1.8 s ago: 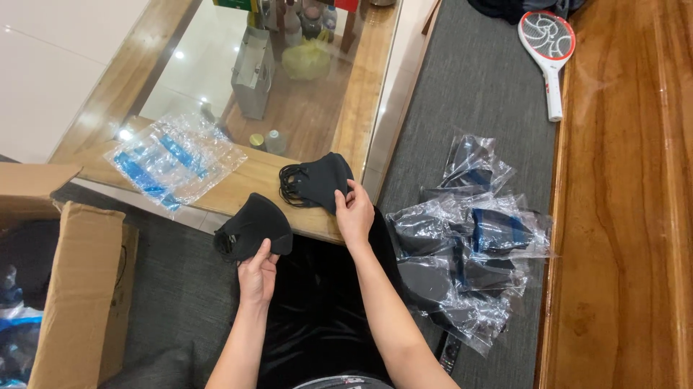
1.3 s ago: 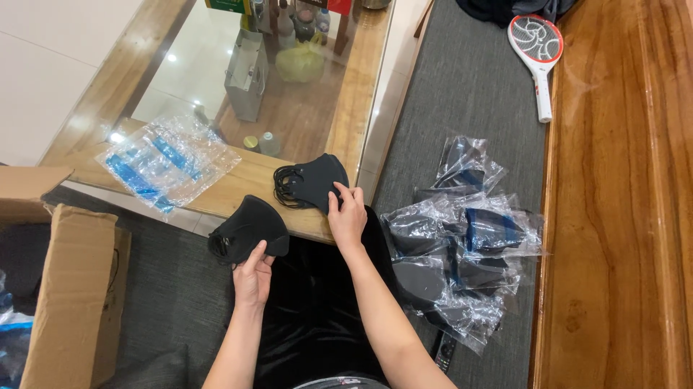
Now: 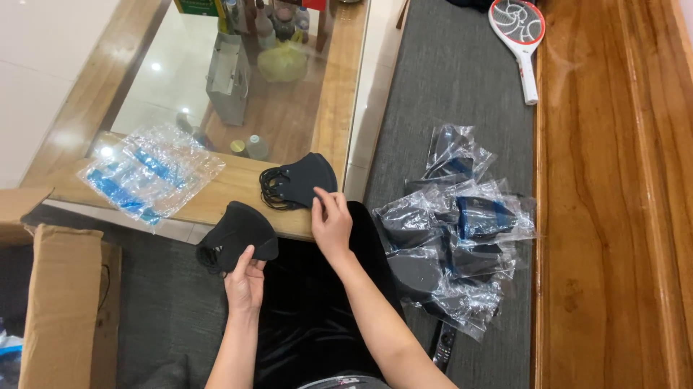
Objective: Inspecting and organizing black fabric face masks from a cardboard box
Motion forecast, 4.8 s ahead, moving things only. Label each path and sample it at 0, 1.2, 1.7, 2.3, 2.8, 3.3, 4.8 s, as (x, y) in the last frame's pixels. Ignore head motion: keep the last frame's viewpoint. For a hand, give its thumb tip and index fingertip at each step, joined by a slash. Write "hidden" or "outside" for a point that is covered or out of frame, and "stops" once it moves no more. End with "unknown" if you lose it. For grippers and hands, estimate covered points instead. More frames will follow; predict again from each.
black fabric face mask: hidden (238, 233) (242, 230) (301, 179) stops
left hand: (250, 248)/(242, 239) (253, 245)/(243, 241) (254, 244)/(246, 244) (250, 245)/(246, 245) (250, 246)/(245, 247) (250, 245)/(244, 246) (248, 239)/(249, 252)
right hand: (319, 200)/(314, 191) (268, 242)/(266, 222) (269, 236)/(271, 233) (322, 192)/(325, 189) (324, 194)/(332, 184) (323, 193)/(326, 185) (283, 218)/(282, 208)

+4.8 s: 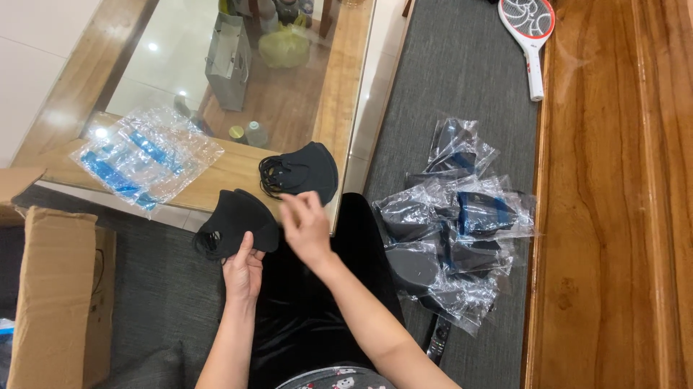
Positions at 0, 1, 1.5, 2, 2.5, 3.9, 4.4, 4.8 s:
black fabric face mask: (240, 221) (235, 223) (236, 224) (236, 230) (237, 221) (303, 170) stops
left hand: (246, 227)/(247, 241) (249, 224)/(247, 234) (256, 226)/(248, 236) (264, 234)/(253, 225) (249, 231)/(239, 247) (251, 232)/(246, 238) (250, 234)/(245, 234) (250, 234)/(245, 231)
right hand: (282, 207)/(281, 197) (261, 226)/(271, 217) (257, 222)/(267, 200) (247, 207)/(250, 206) (262, 232)/(261, 223) (315, 190)/(321, 173) stops

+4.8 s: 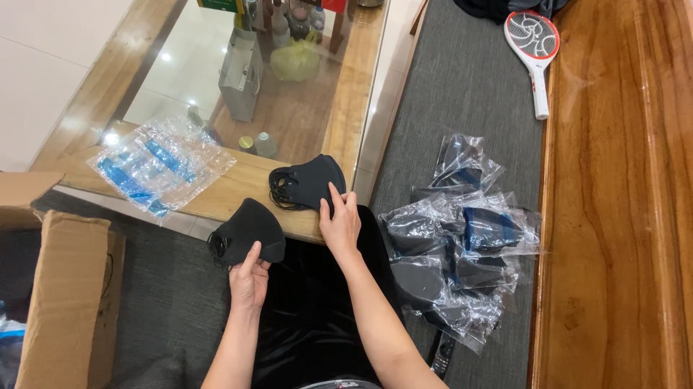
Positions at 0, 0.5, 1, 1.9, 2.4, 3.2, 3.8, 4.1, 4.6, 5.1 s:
black fabric face mask: hidden hidden (246, 235) (245, 234) (245, 231) (312, 183) stops
left hand: (258, 243)/(253, 240) (256, 245)/(253, 242) (264, 243)/(261, 243) (262, 239)/(255, 242) (258, 239)/(249, 257) (258, 242)/(252, 245) (258, 242)/(253, 248) (256, 242)/(252, 246) (255, 245)/(255, 249) (268, 239)/(253, 272)
right hand: (324, 201)/(331, 185) (325, 200)/(332, 184) (260, 229)/(264, 203) (266, 235)/(273, 220) (274, 237)/(277, 234) (332, 195)/(339, 186) (328, 196)/(332, 186) (329, 197)/(332, 186) (326, 198)/(329, 184) (266, 227)/(266, 205)

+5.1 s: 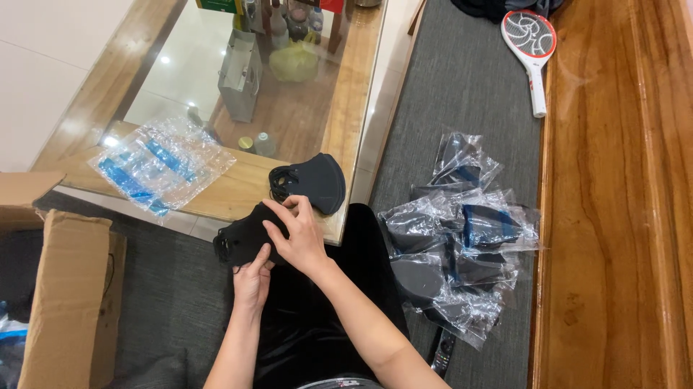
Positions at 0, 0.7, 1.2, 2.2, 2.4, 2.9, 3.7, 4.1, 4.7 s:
black fabric face mask: (248, 233) (250, 235) (248, 229) (284, 190) (308, 179) (312, 179) stops
left hand: (269, 236)/(254, 268) (272, 240)/(263, 238) (263, 233)/(258, 248) (259, 237)/(246, 259) (254, 239)/(244, 261) (258, 240)/(247, 264) (257, 239)/(255, 244) (257, 239)/(255, 246) (260, 239)/(257, 254)
right hand: (267, 224)/(267, 202) (265, 216)/(265, 210) (265, 229)/(267, 217) (309, 205)/(311, 200) (332, 195)/(330, 192) (327, 197)/(333, 180) (322, 199)/(325, 185) (322, 200)/(325, 185) (306, 206)/(309, 190)

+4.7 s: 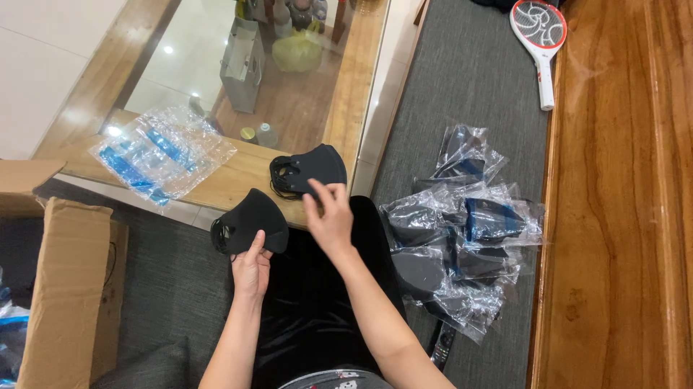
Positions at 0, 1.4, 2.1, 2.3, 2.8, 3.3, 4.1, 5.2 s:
black fabric face mask: hidden (245, 218) (286, 181) (308, 171) (310, 173) stops
left hand: (260, 230)/(257, 245) (256, 229)/(246, 246) (259, 231)/(255, 231) (258, 232)/(253, 229) (261, 233)/(255, 228) (259, 231)/(255, 238) (259, 232)/(253, 229) (274, 234)/(255, 254)
right hand: (307, 197)/(310, 182) (268, 232)/(270, 225) (307, 196)/(310, 192) (327, 187)/(329, 181) (328, 187)/(335, 175) (327, 187)/(329, 176) (336, 188)/(334, 176) (273, 218)/(268, 196)

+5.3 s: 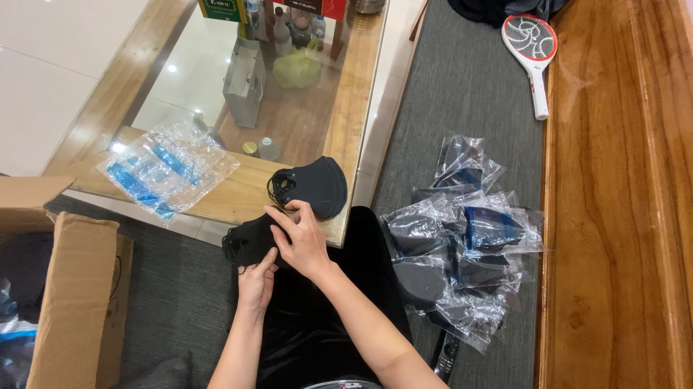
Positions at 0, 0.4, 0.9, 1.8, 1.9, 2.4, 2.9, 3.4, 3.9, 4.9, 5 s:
black fabric face mask: (253, 237) (256, 235) (257, 236) (256, 232) (254, 231) (261, 227) (309, 185) (311, 184) stops
left hand: (277, 242)/(256, 266) (278, 246)/(264, 265) (279, 243)/(265, 258) (271, 246)/(247, 258) (267, 237)/(243, 249) (267, 245)/(256, 246) (263, 246)/(235, 257) (264, 244)/(255, 263) (265, 244)/(256, 260) (277, 241)/(266, 252) (277, 241)/(263, 251)
right hand: (275, 227)/(267, 209) (279, 226)/(276, 223) (277, 229)/(282, 216) (275, 237)/(281, 225) (273, 240)/(277, 231) (282, 225)/(283, 220) (325, 193)/(326, 190) (325, 193)/(333, 180) (317, 203)/(320, 188) (272, 223)/(270, 212) (274, 222)/(272, 207)

